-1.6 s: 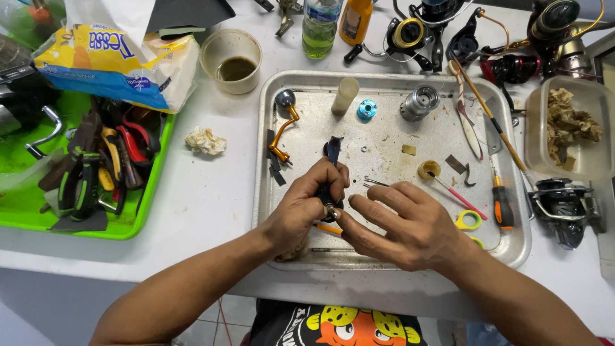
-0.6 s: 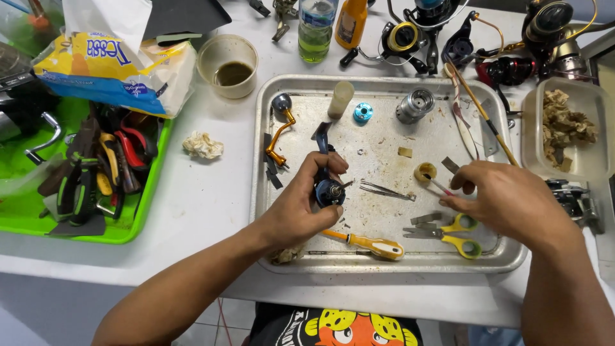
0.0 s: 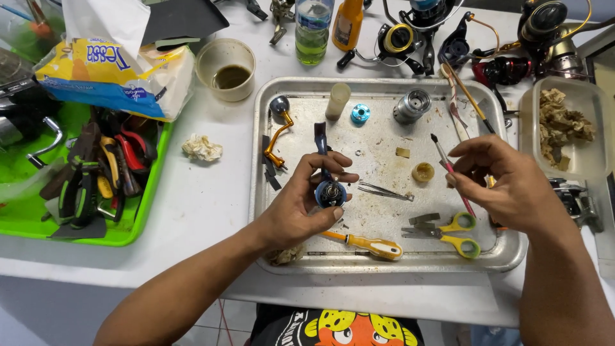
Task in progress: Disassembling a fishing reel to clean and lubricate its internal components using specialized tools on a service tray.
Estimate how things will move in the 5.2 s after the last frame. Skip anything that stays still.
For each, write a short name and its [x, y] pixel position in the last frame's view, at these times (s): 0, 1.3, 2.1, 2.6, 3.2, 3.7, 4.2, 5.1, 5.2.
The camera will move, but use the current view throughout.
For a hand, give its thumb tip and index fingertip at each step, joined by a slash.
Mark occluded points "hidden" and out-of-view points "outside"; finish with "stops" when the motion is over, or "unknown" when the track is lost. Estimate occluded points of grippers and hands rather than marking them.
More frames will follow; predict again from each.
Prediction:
dark blue fishing reel body: [330, 191] [326, 188] [340, 202] [339, 205] [341, 207] [337, 199] [335, 199] [345, 204] [345, 205]
pink-handled small brush: [454, 177] [456, 167] [453, 216] [420, 214] [417, 213] [422, 229] [407, 237] stops
left hand: [339, 210]/[338, 173] [335, 206]/[335, 168] [348, 222]/[350, 180] [348, 227]/[351, 183] [348, 231]/[352, 186] [354, 220]/[353, 188] [355, 217]/[349, 187] [356, 218]/[355, 194] [355, 218]/[356, 197]
right hand: [452, 184]/[451, 160] [438, 174]/[431, 170] [437, 223]/[420, 212] [400, 218]/[386, 211] [398, 218]/[385, 209] [402, 227]/[394, 221] [388, 228]/[380, 223] [383, 225]/[378, 221] [383, 226]/[377, 222]

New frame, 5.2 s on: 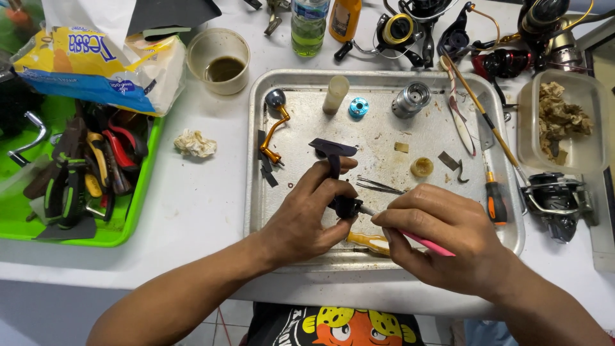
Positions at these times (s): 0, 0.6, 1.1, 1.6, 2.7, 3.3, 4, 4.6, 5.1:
dark blue fishing reel body: [343, 203] [341, 206] [342, 214] [342, 215] [340, 202] [329, 203] [328, 214] [328, 216] [322, 188]
pink-handled small brush: [407, 234] [432, 223] [421, 213] [418, 223] [418, 258] [406, 192] [376, 211] [373, 213] [393, 172]
left hand: [353, 216]/[354, 195] [354, 225]/[354, 200] [348, 234]/[355, 213] [351, 235]/[358, 210] [357, 223]/[355, 190] [329, 220]/[344, 194] [327, 234]/[338, 212] [325, 237]/[335, 220] [320, 215]/[330, 173]
right hand: [383, 225]/[377, 221] [407, 222]/[397, 217] [402, 220]/[388, 219] [400, 228]/[387, 224] [391, 237]/[384, 233] [381, 204]/[376, 196] [345, 227]/[356, 220] [343, 228]/[356, 217] [370, 199]/[373, 168]

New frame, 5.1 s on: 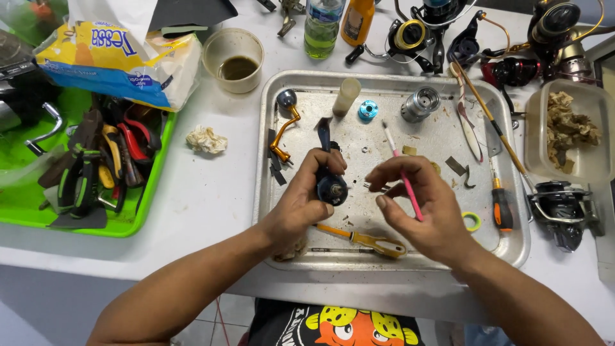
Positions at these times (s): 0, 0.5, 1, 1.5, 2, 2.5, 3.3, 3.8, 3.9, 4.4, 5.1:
dark blue fishing reel body: [331, 187] [303, 159] [284, 145] [293, 155] [294, 159] [280, 150] [307, 177] [285, 167] [287, 169] [307, 178] [302, 182]
pink-handled small brush: [403, 173] [402, 169] [403, 179] [465, 192] [461, 200] stops
crumpled stained tissue: [290, 253] [290, 253] [290, 253] [290, 253] [290, 253] [278, 246] [349, 191] [311, 239] [304, 242] [323, 166] [314, 168]
left hand: [328, 213]/[339, 172] [309, 179]/[314, 140] [297, 162]/[295, 126] [313, 167]/[307, 139] [315, 169]/[312, 141] [308, 157]/[308, 130] [335, 184]/[335, 181] [262, 132]/[310, 115] [267, 138]/[310, 116] [330, 194]/[328, 132] [297, 163]/[314, 110]
right hand: [378, 199]/[382, 169] [405, 184]/[384, 175] [401, 192]/[398, 171] [459, 200]/[465, 192] [368, 226]/[374, 208] [290, 233]/[285, 230] [346, 184]/[344, 177] [318, 227]/[309, 221] [316, 229]/[305, 225] [337, 153]/[329, 147] [321, 172]/[319, 163]

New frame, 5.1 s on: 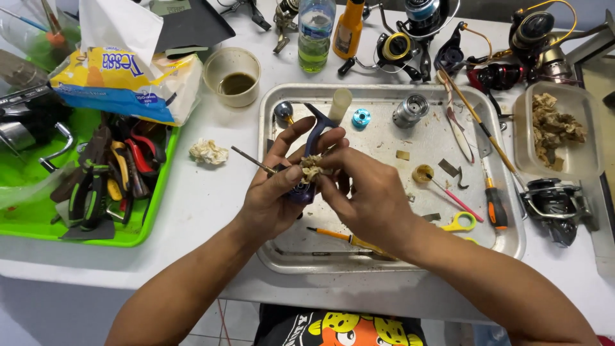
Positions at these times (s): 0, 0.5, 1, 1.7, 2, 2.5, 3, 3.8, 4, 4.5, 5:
dark blue fishing reel body: [301, 186] [297, 175] [290, 173] [303, 188] [311, 193] [308, 193] [285, 176] [307, 172] [303, 165] [315, 171] [333, 190]
crumpled stained tissue: [310, 169] [295, 193] [301, 246] [320, 175] [324, 154] [323, 186] [313, 222] [305, 247] stops
turquoise metal reel cap: [361, 118] [361, 118] [361, 118] [361, 118] [361, 118] [361, 118] [361, 118] [360, 119] [360, 117] [377, 122] [400, 163]
left hand: [296, 168]/[310, 119] [250, 176]/[319, 145] [255, 178]/[311, 132] [317, 202]/[300, 110] [324, 210]/[307, 116] [325, 206]/[297, 112] [307, 186]/[268, 97] [325, 192]/[307, 116] [324, 185]/[304, 116] [334, 190]/[318, 130] [349, 210]/[347, 167]
right hand: [319, 176]/[317, 167] [299, 201]/[297, 202] [305, 246]/[308, 240] [330, 189]/[323, 163] [350, 177]/[349, 144] [323, 212]/[312, 194] [317, 229]/[314, 214] [370, 131]/[365, 102] [366, 133]/[363, 106] [382, 134]/[377, 110] [411, 175]/[391, 148]

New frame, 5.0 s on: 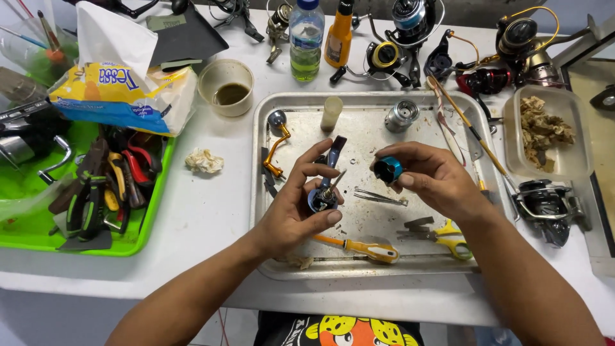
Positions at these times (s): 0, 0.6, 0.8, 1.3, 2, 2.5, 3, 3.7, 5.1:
dark blue fishing reel body: [323, 198] [333, 209] [334, 211] [333, 209] [310, 198] [321, 217] [323, 223] [318, 210] [327, 218]
turquoise metal reel cap: [387, 170] [392, 173] [381, 185] [365, 196] [394, 192] [362, 220] [362, 224] [385, 203] [345, 219]
left hand: [338, 217]/[336, 175] [351, 226]/[350, 202] [347, 223]/[353, 201] [341, 223]/[351, 190] [324, 214]/[332, 178] [356, 241]/[352, 200] [356, 245]/[354, 214] [352, 224]/[338, 184] [353, 229]/[348, 182]
right hand: [401, 181]/[380, 155] [403, 190]/[389, 156] [393, 203]/[376, 172] [376, 211]/[360, 184] [412, 205]/[382, 179] [373, 235]/[351, 210] [371, 237]/[355, 215] [393, 225]/[384, 191] [348, 236]/[339, 209]

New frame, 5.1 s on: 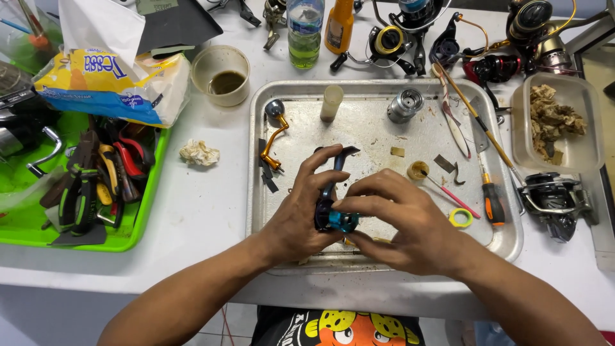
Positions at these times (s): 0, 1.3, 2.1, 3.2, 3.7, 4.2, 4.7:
turquoise metal reel cap: [342, 220] [331, 218] [320, 204] [319, 202] [320, 208] [331, 217] [332, 224]
left hand: [352, 225]/[347, 176] [354, 234]/[352, 171] [308, 201]/[346, 163] [320, 202]/[330, 193] [324, 210]/[327, 197] [325, 228]/[332, 197] [318, 234]/[330, 160]
right hand: [347, 233]/[338, 205] [342, 231]/[328, 201] [350, 214]/[343, 184] [329, 220]/[331, 197] [330, 228]/[332, 201] [332, 235]/[339, 200] [328, 238]/[330, 203]

